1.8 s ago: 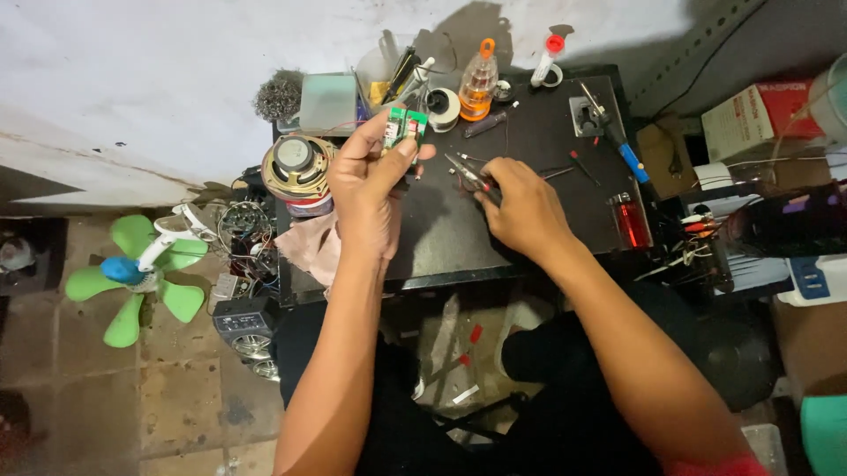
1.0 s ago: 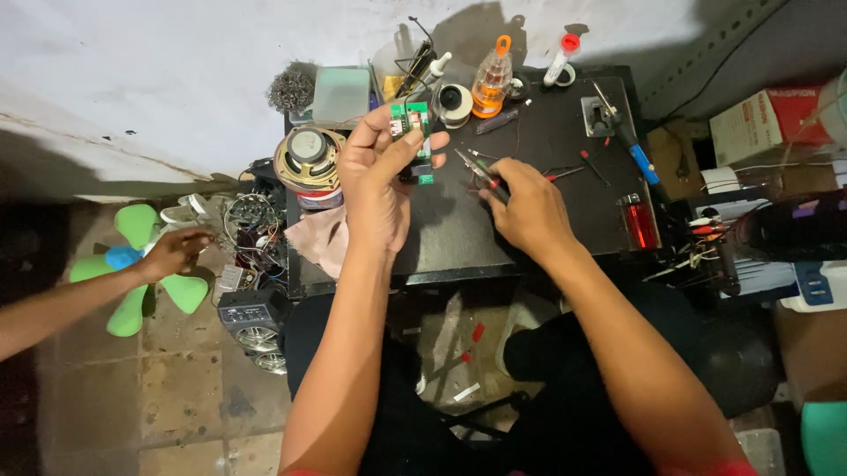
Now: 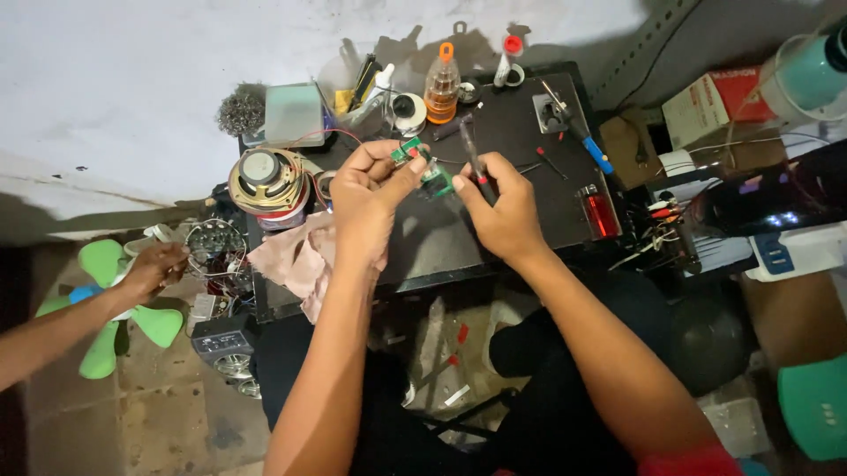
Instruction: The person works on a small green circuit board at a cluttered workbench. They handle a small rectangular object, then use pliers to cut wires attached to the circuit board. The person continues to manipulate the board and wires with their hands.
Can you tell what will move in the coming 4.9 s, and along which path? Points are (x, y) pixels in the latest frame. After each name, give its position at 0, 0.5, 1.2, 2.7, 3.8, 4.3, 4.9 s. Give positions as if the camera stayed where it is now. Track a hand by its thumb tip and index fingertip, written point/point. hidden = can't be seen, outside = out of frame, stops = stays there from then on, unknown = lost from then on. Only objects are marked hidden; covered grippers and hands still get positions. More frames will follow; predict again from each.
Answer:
small green circuit board: (425, 168) (449, 163) (461, 169) (458, 155) (449, 174) (448, 177) (451, 187)
long-nose pliers with dark handles: (478, 165) (525, 156) (543, 159) (479, 215) (479, 229) (483, 229) (486, 235)
left hand: (422, 163)/(406, 150) (445, 165)/(425, 155) (456, 177)/(429, 156) (460, 166)/(451, 139) (464, 169)/(456, 148) (469, 175)/(462, 157) (475, 182)/(472, 170)
right hand: (459, 178)/(464, 180) (483, 176)/(492, 168) (497, 174)/(509, 168) (486, 210)/(463, 217) (484, 220)/(468, 237) (482, 221)/(470, 243) (482, 222)/(473, 245)

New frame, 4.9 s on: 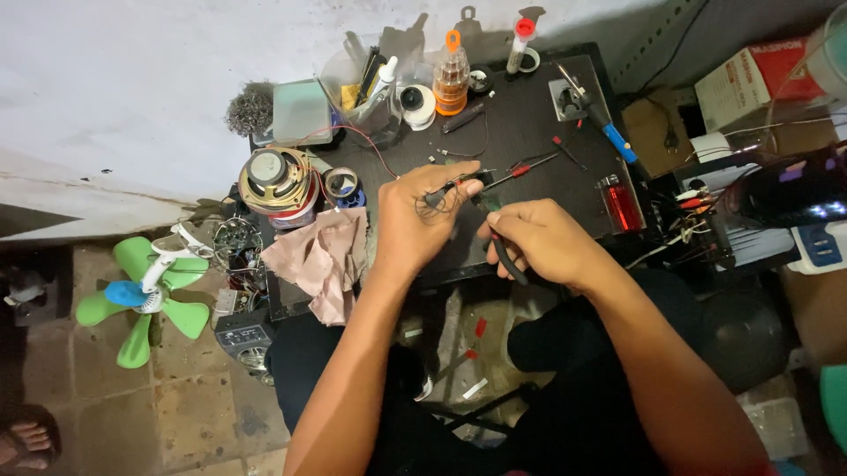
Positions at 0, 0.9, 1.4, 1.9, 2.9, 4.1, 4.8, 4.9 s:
small green circuit board: (457, 184) (464, 169) (469, 164) (463, 167) (470, 164) (457, 162) (478, 164) (479, 158)
long-nose pliers with dark handles: (496, 231) (492, 206) (496, 201) (494, 205) (500, 205) (484, 206) (501, 200) (506, 195)
left hand: (481, 178)/(478, 166) (471, 172)/(467, 157) (450, 169)/(445, 133) (470, 178)/(465, 148) (463, 168)/(470, 156) (443, 159)/(457, 152) (480, 175)/(481, 153) (480, 177)/(478, 148)
right hand: (492, 218)/(483, 242) (492, 204)/(491, 240) (498, 199)/(505, 226) (490, 205)/(500, 220) (497, 205)/(504, 213) (482, 204)/(478, 234) (493, 206)/(495, 233) (500, 199)/(504, 220)

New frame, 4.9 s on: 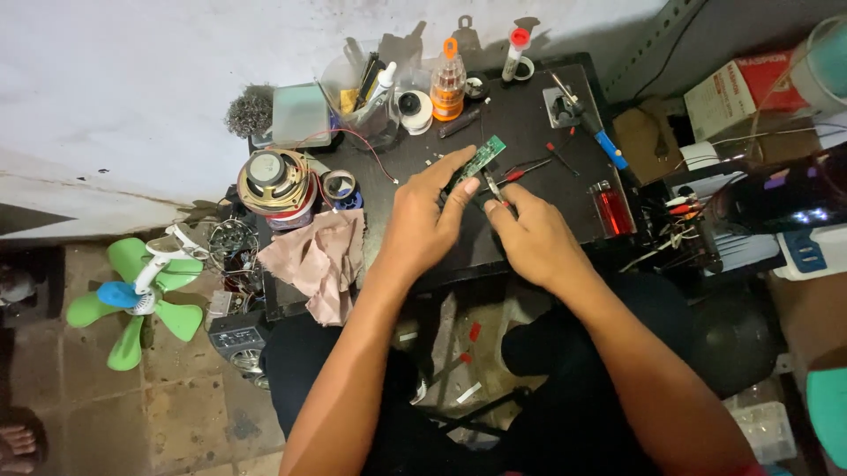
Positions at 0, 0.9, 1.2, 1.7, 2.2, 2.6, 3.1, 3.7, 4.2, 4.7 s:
small green circuit board: (475, 161) (463, 164) (456, 164) (446, 158) (446, 163) (441, 167) (433, 167) (440, 169) (444, 171) (430, 174)
long-nose pliers with dark handles: (500, 198) (490, 207) (490, 211) (485, 208) (490, 207) (490, 205) (487, 206) (491, 202) (490, 203) (472, 202)
left hand: (476, 180)/(474, 152) (458, 177)/(463, 140) (447, 181)/(462, 146) (421, 162)/(457, 156) (423, 150)/(457, 182) (417, 148)/(454, 184) (408, 148)/(447, 180) (413, 148)/(452, 184) (426, 152)/(459, 191) (412, 153)/(444, 194)
right hand: (495, 202)/(499, 223) (486, 207)/(499, 202) (483, 209)/(495, 204) (475, 209)/(486, 204) (491, 214)/(483, 198) (493, 211)/(480, 195) (486, 216)/(472, 191) (492, 205)/(480, 177) (486, 203)/(489, 189) (469, 201)/(477, 188)

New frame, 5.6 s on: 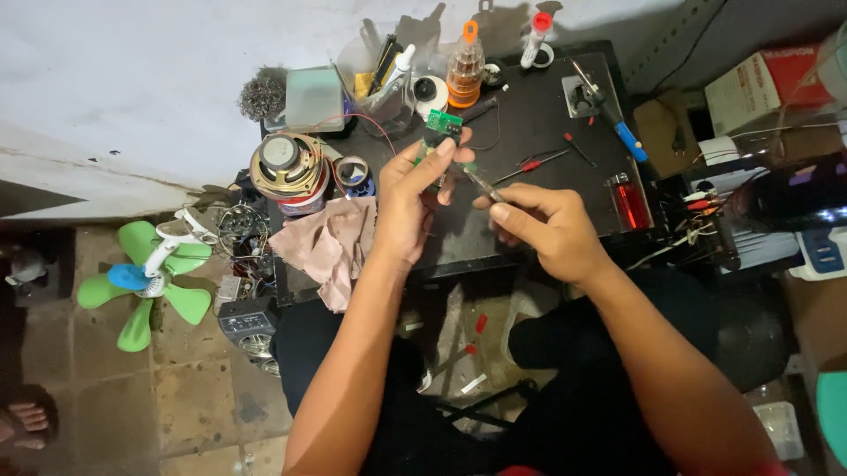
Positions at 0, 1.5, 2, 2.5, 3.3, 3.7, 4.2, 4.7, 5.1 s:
small green circuit board: (435, 145) (467, 166) (479, 162) (492, 161) (464, 162) (454, 162) (446, 163) (460, 157) (454, 163)
long-nose pliers with dark handles: (498, 201) (520, 207) (516, 196) (520, 198) (506, 197) stops
left hand: (449, 141)/(463, 132) (495, 197)/(487, 140) (495, 200)/(488, 131) (497, 210)/(499, 129) (451, 144)/(480, 148) (437, 143)/(463, 145) (431, 143)/(466, 144) (427, 136)/(471, 129) (422, 136)/(467, 138)
right hand: (495, 207)/(483, 211) (522, 205)/(510, 230) (510, 195)/(506, 190) (516, 190)/(511, 191) (503, 195)/(505, 200) (512, 191)/(505, 200) (511, 193)/(503, 198) (512, 191)/(512, 190) (506, 194)/(509, 184)

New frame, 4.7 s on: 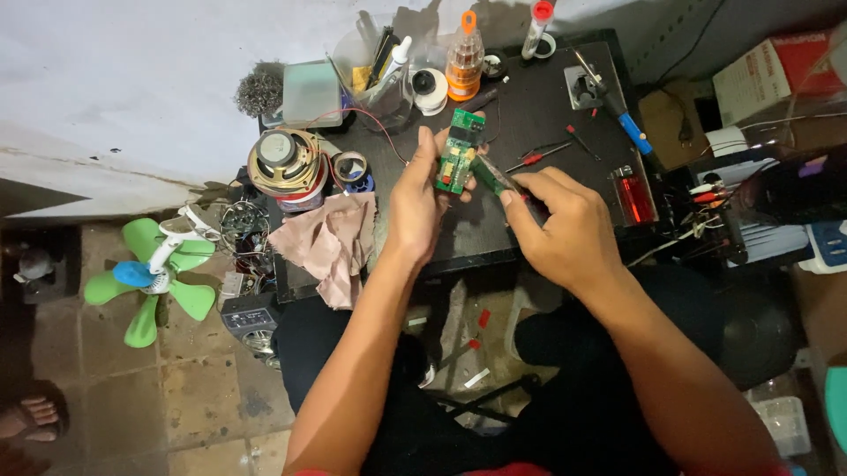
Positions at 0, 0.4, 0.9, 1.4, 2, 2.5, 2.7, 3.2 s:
small green circuit board: (458, 152) (452, 159) (445, 160) (447, 164) (449, 163) (445, 158) (463, 164) (498, 174)
long-nose pliers with dark handles: (511, 189) (508, 189) (504, 204) (502, 208) (503, 208) (506, 207) (534, 194) (540, 193)
left hand: (423, 131)/(469, 123) (419, 131)/(465, 132) (397, 125)/(474, 134) (397, 127)/(484, 141) (436, 157)/(477, 145) (435, 158)/(476, 143) (453, 153)/(474, 150) (500, 161)/(514, 169)
right hand: (511, 186)/(511, 185) (505, 190)/(508, 180) (494, 200)/(495, 188) (492, 205)/(493, 189) (492, 205)/(493, 189) (495, 203)/(495, 187) (515, 188)/(529, 181) (522, 175)/(526, 180)

